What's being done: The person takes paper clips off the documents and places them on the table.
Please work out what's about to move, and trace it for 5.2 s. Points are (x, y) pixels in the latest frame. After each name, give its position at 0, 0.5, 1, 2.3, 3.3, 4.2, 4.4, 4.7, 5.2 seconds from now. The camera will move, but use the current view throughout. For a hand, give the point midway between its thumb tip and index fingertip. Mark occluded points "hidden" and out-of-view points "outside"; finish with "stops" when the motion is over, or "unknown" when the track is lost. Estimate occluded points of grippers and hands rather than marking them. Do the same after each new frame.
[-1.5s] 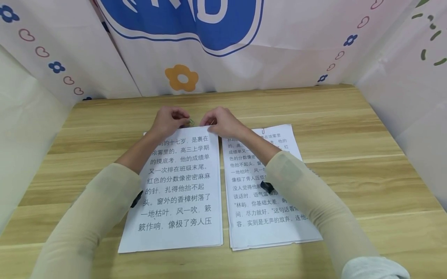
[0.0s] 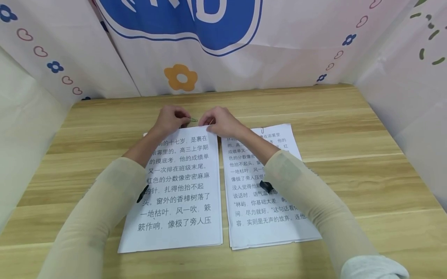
left hand: (184, 119) (184, 120) (182, 118) (184, 118) (201, 125) (215, 129) (216, 130) (219, 131) (222, 131)
right hand: (198, 128) (197, 128) (197, 128) (200, 129) (225, 125) (255, 123) (258, 122) (263, 123) (269, 122)

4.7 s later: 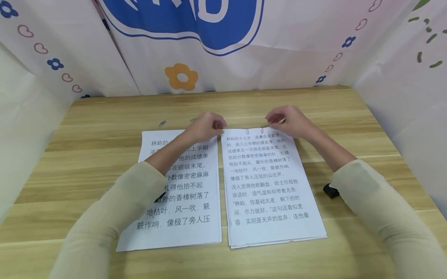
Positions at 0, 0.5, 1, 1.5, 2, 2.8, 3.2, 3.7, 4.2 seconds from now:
left hand: (219, 130) (223, 131) (221, 129) (221, 129) (222, 129) (226, 128) (231, 128) (235, 127) (237, 128)
right hand: (263, 123) (268, 123) (270, 124) (274, 124) stops

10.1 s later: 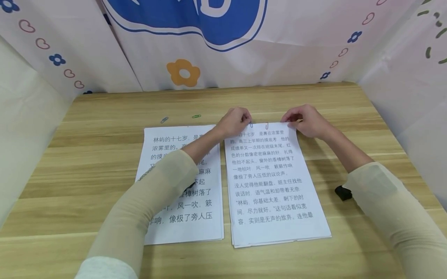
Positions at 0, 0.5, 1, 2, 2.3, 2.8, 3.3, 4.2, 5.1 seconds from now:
blue paper clip: (251, 126) (252, 124) (251, 125) (250, 123) (251, 123) (251, 123) (251, 122) (247, 117) (249, 118)

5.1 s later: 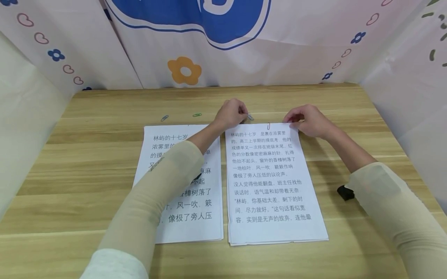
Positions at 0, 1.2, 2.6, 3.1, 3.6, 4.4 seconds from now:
left hand: (241, 117) (241, 118) (240, 122) (231, 125) (225, 127) (225, 127)

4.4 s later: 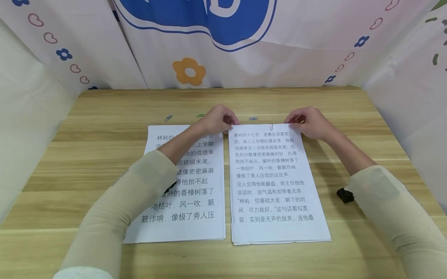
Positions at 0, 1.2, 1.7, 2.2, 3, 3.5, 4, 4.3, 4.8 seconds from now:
right hand: (282, 124) (267, 125) stops

